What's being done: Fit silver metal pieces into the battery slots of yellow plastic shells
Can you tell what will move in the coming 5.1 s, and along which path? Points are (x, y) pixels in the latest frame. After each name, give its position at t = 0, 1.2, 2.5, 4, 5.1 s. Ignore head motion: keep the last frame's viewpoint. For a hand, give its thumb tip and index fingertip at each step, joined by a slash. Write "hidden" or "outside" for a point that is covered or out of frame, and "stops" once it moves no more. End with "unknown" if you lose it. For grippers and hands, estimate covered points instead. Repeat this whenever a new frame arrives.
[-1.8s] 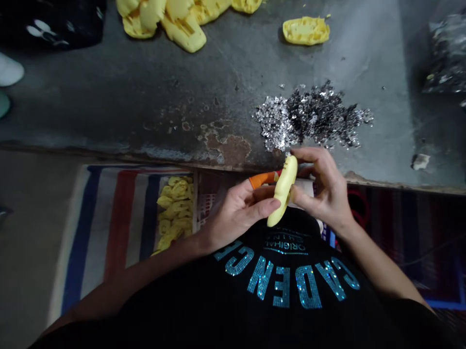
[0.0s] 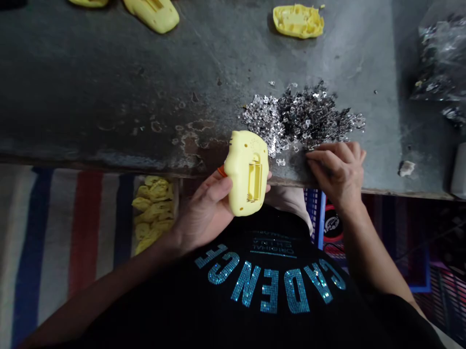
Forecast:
yellow plastic shell: (247, 174) (260, 203) (265, 208) (262, 208) (262, 219)
small silver metal piece: hidden (270, 188) (280, 194) (272, 194) hidden
left hand: (232, 173)/(254, 161) (241, 183)/(282, 184) (241, 203)/(282, 184) (239, 204)/(283, 184) (237, 232)/(275, 191)
right hand: (308, 157)/(305, 157) (280, 196)/(263, 196) (284, 196)/(292, 202) (287, 204)/(267, 199) (293, 209)/(279, 205)

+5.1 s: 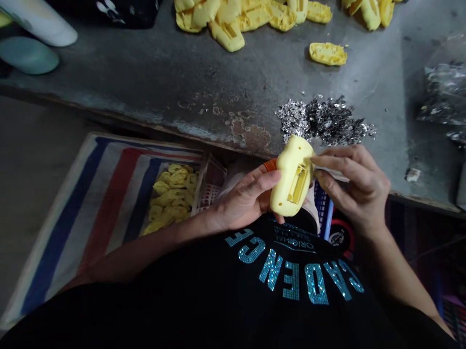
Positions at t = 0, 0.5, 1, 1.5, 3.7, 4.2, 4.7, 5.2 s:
yellow plastic shell: (292, 176) (302, 172) (257, 145) (281, 116) hidden hidden hidden hidden
yellow plastic shell: (328, 54) (328, 54) (328, 54) (328, 54) (282, 155) (294, 170) (289, 171) (285, 172)
left hand: (280, 170)/(301, 164) (291, 203)/(296, 166) (247, 172)/(253, 142) (276, 159)/(268, 108) unknown
right hand: (316, 173)/(309, 161) (300, 177)/(305, 137) (266, 143)/(253, 88) (288, 128)/(305, 65) (301, 186)/(288, 155) (314, 175)/(307, 166) (321, 165)/(316, 156) (331, 161)/(327, 158)

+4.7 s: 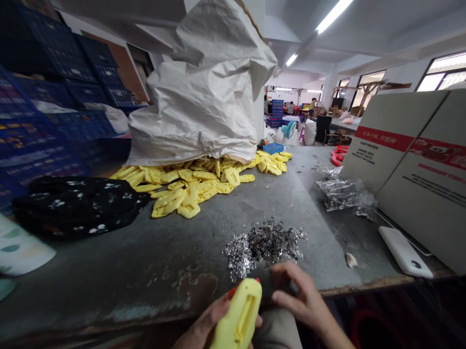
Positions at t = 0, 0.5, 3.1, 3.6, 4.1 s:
yellow plastic shell: (234, 322) (234, 319) hidden (231, 340) (231, 347)
small silver metal piece: hidden (280, 270) (266, 305) (261, 306) (260, 311)
right hand: (271, 293)/(271, 279) (290, 274)/(286, 271) (276, 310)/(263, 306) (274, 311)/(257, 307) (275, 312)/(258, 309)

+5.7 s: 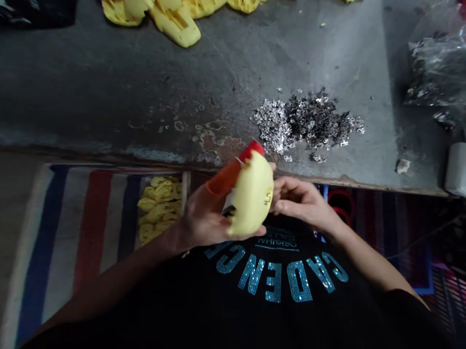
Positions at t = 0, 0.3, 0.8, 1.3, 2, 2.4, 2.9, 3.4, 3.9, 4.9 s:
yellow plastic shell: hidden (234, 162) (255, 170) (255, 174) (273, 195) (277, 197) (275, 194) (278, 199) (285, 205) (273, 183)
small silver metal piece: (288, 158) (286, 157) (291, 174) (290, 177) (285, 186) (289, 185) (283, 185) hidden hidden hidden
right hand: (272, 199)/(267, 192) (297, 164)/(288, 161) (296, 176)/(293, 174) (292, 178)/(292, 176) (292, 187)/(284, 185) (286, 190)/(292, 179) (286, 181)/(296, 179) (280, 196)/(280, 167) (292, 204)/(304, 179) (331, 159)/(328, 157)

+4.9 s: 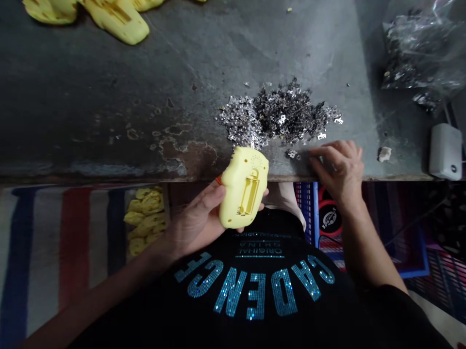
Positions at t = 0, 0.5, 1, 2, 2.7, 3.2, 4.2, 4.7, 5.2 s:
yellow plastic shell: (244, 188) (254, 197) (248, 210) (237, 204) (135, 219) hidden hidden hidden hidden
yellow plastic shell: (119, 20) (119, 20) (119, 20) (119, 20) (119, 20) (131, 31) (237, 197) (243, 203) (237, 210)
small silver metal piece: hidden (287, 179) (258, 196) hidden hidden hidden hidden hidden hidden
small silver metal piece: hidden hidden hidden hidden hidden hidden (314, 150) (278, 172) (269, 176)
left hand: (229, 186)/(252, 172) (236, 185)/(269, 178) (230, 188)/(270, 187) (229, 225)/(248, 189) (104, 232)/(121, 219) (114, 232)/(112, 226) (222, 176)/(255, 174) (235, 176)/(274, 180) (227, 179)/(273, 177)
right hand: (310, 155)/(308, 152) (288, 182)/(290, 180) (267, 202)/(258, 206) (247, 198)/(239, 165) (162, 105)/(155, 99) (153, 60)/(164, 46) (323, 152)/(320, 149) (284, 179)/(281, 180) (277, 184)/(265, 188)

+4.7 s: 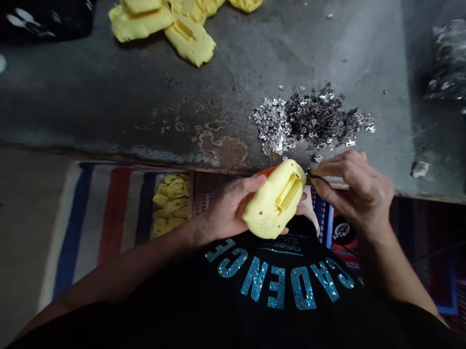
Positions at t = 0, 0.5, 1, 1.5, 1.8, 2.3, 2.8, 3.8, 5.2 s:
yellow plastic shell: (275, 199) (267, 205) (274, 205) (266, 209) (265, 210) (270, 218) (267, 216) (275, 213) (280, 201)
small silver metal piece: (308, 174) (299, 177) (303, 179) (300, 178) (293, 181) (295, 186) (297, 193) (302, 185) hidden
left hand: (270, 173)/(300, 182) (265, 174)/(300, 178) (265, 173)/(296, 165) (257, 174)/(297, 168) (252, 175)/(288, 165) (268, 203)/(288, 171) (255, 183)/(292, 186) (260, 191)/(294, 177) (279, 209)/(275, 162)
right hand: (312, 181)/(310, 182) (305, 185)/(296, 188) (311, 184)/(303, 183) (310, 182)/(296, 175) (308, 190)/(290, 185) (292, 192)/(290, 176) (295, 200)/(295, 178) (303, 189)/(301, 173) (293, 172)/(297, 178)

